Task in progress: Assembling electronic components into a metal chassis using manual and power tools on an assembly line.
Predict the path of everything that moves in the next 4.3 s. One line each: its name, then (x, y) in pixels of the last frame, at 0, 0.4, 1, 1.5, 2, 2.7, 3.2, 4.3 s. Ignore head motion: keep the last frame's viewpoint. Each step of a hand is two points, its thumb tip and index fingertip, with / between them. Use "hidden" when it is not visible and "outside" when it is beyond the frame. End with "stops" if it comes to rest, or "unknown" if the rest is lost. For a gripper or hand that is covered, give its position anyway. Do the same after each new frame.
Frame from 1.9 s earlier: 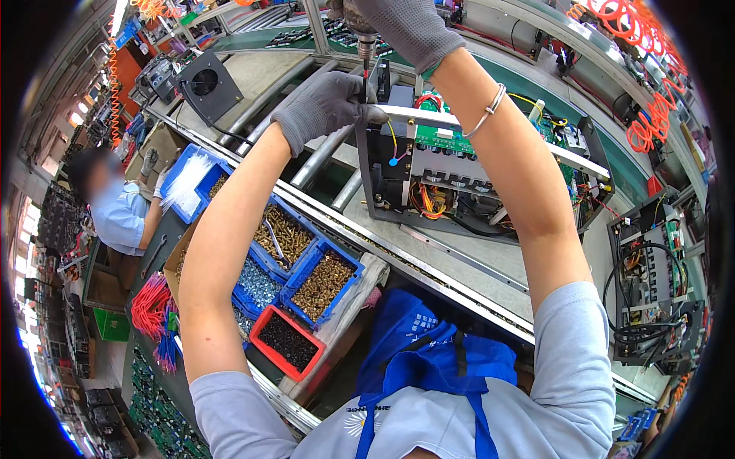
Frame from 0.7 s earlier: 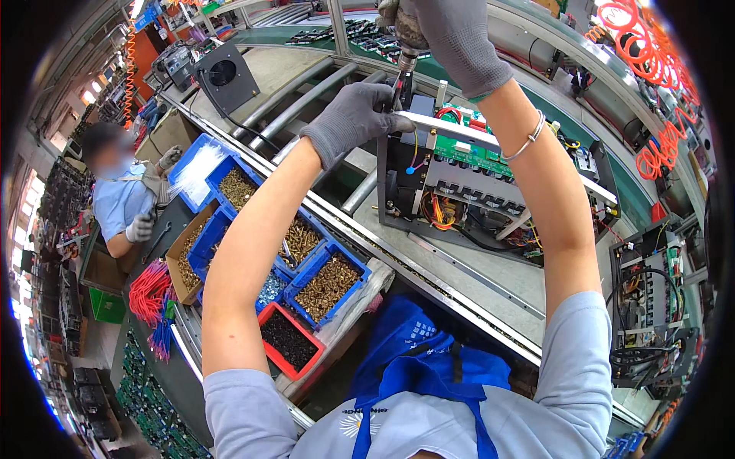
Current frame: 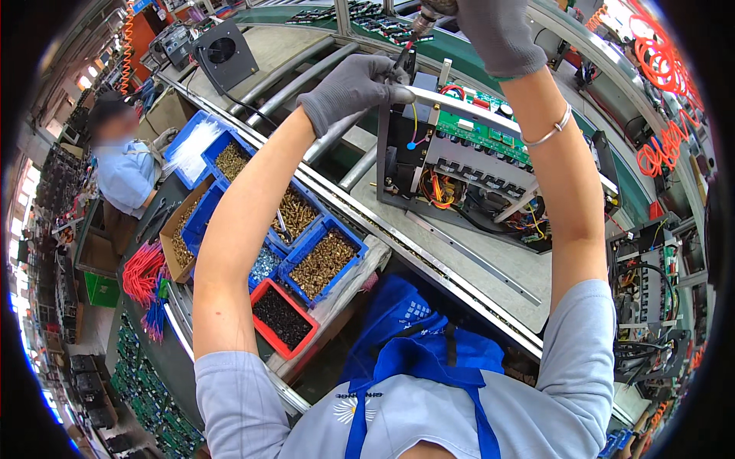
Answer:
gray pneumatic screwdriver with orange coiled hose: (441, 6) (576, 60) (608, 176) (619, 180) (628, 182) (579, 99) (575, 96) (608, 178)
left hand: (414, 99)/(403, 87) (364, 70)/(385, 78) (395, 103)/(417, 117) (412, 100)/(433, 117) (437, 87)/(449, 123) (412, 93)/(392, 92) (408, 92)/(387, 92) (409, 105)/(427, 120)
right hand: outside (616, 39)/outside (643, 190)/(651, 111) (650, 192)/(641, 111) (664, 196)/(670, 130) (578, 78)/(581, 35) (561, 66)/(559, 25) (641, 188)/(641, 116)

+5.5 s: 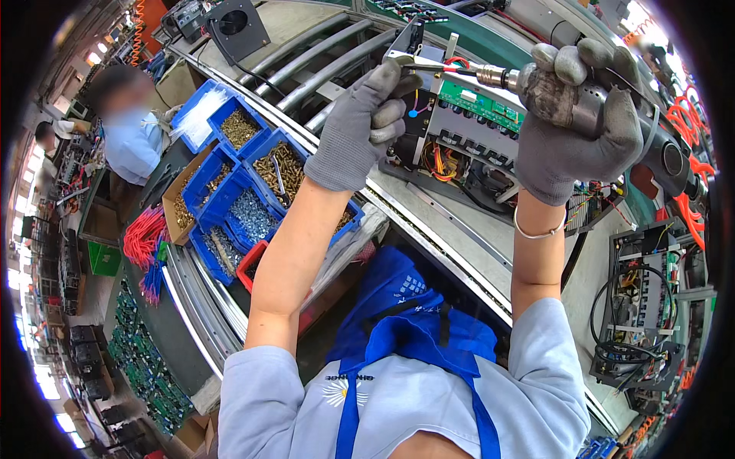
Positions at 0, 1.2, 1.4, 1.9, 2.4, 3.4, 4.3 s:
gray pneumatic screwdriver with orange coiled hose: (589, 112) (602, 133) (616, 137) (614, 151) (606, 229) (550, 278) (558, 268)
left hand: (383, 62)/(405, 69) (396, 73)/(418, 90) (401, 68)/(428, 78) (400, 55)/(430, 75) (454, 172)/(443, 188) (420, 180)/(422, 176) (423, 165)/(434, 166)
right hand: (625, 109)/(610, 46) (645, 146)/(635, 69) (650, 147)/(644, 74) (653, 173)/(643, 87) (641, 258)/(656, 192) (560, 295)/(595, 244) (567, 278)/(603, 234)

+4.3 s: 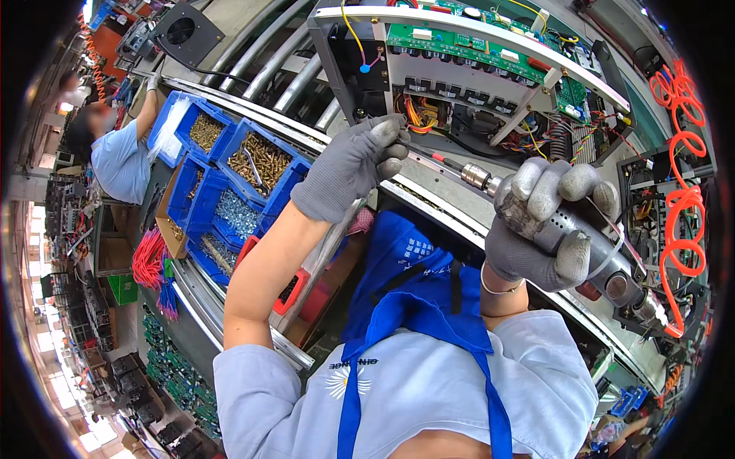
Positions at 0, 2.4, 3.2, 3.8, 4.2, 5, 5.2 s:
gray pneumatic screwdriver with orange coiled hose: (560, 233) outside outside outside outside outside outside
left hand: (387, 123)/(404, 121) (343, 17)/(338, 23) (342, 26)/(333, 2) (350, 34)/(341, 18) (338, 36)/(331, 17) (351, 30)/(330, 26) (350, 28)/(334, 15)
right hand: (575, 245)/(618, 186) outside unknown

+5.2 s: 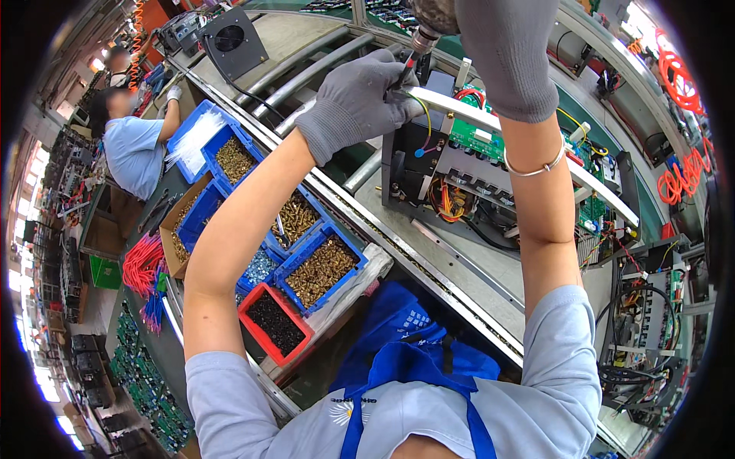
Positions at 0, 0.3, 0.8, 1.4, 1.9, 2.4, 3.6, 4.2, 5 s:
gray pneumatic screwdriver with orange coiled hose: (436, 14) (431, 9) (417, 15) (415, 24) (511, 175) (552, 391) (615, 421) (661, 394) (697, 249)
left hand: (419, 110)/(404, 89) (411, 104)/(397, 88) (414, 106)/(398, 91) (409, 108)/(407, 87) (345, 119)/(338, 73) (284, 326)/(279, 315) (563, 261)/(559, 283) (644, 264)/(626, 268) (613, 216)/(639, 200)

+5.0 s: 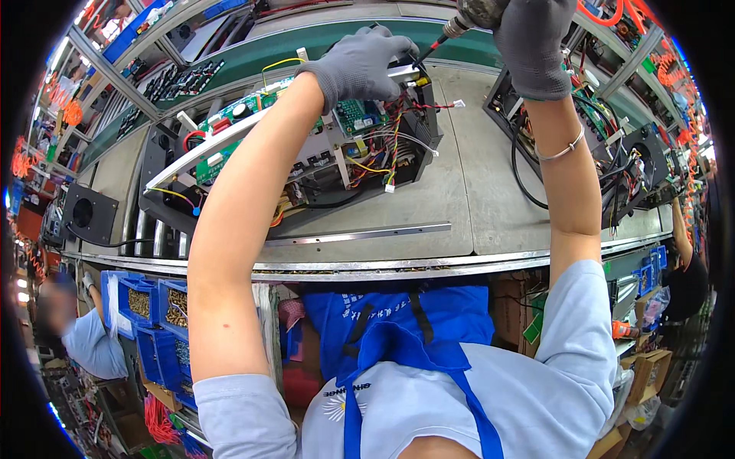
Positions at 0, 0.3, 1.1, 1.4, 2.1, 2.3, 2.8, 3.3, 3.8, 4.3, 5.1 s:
gray pneumatic screwdriver with orange coiled hose: (482, 11) (468, 10) (424, 19) (419, 22) (554, 92) (593, 127) (416, 285) (357, 311) (413, 249) (400, 229) (382, 236)
left hand: (399, 88)/(416, 48) (388, 84)/(411, 52) (388, 81)/(411, 47) (388, 81)/(411, 47) (377, 79)/(395, 43) (368, 80)/(387, 46) (385, 287)/(385, 260) (209, 326)/(204, 319) (201, 356)/(200, 352) (184, 355)/(188, 351) (189, 98)/(218, 73)

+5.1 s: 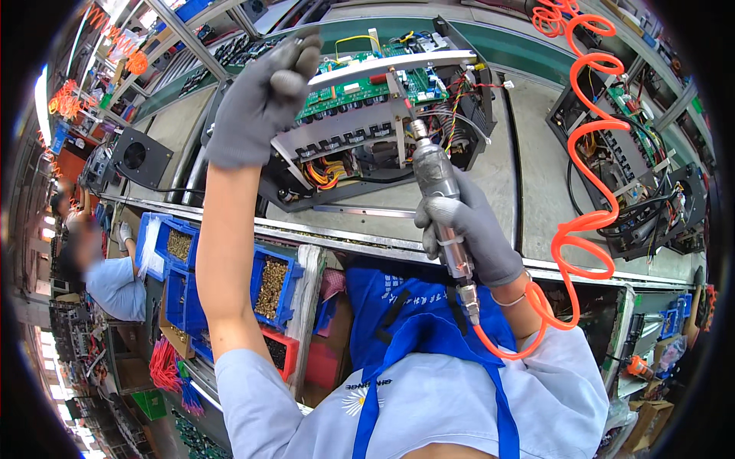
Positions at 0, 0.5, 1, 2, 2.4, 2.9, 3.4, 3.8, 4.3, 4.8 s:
gray pneumatic screwdriver with orange coiled hose: (443, 207) (461, 206) (454, 210) (444, 204) (436, 212) (316, 240) (310, 234) (300, 227) (275, 246) (258, 242)
left hand: (283, 48)/(312, 33) (381, 60)/(389, 55) (390, 65)/(396, 57) (387, 60)/(401, 59) (288, 22)/(300, 16) (217, 74)/(233, 62) (252, 102)/(263, 91) (260, 104)/(270, 93) (252, 103)/(268, 92) (246, 113)/(262, 98)
right hand: (440, 202)/(426, 176) (490, 170)/(416, 157) (490, 175)/(412, 157) (467, 170)/(408, 153) (478, 171)/(400, 165) (307, 216)/(301, 225) (320, 198)/(282, 213) (331, 183)/(254, 200) (293, 197)/(243, 213) (268, 202)/(246, 230)

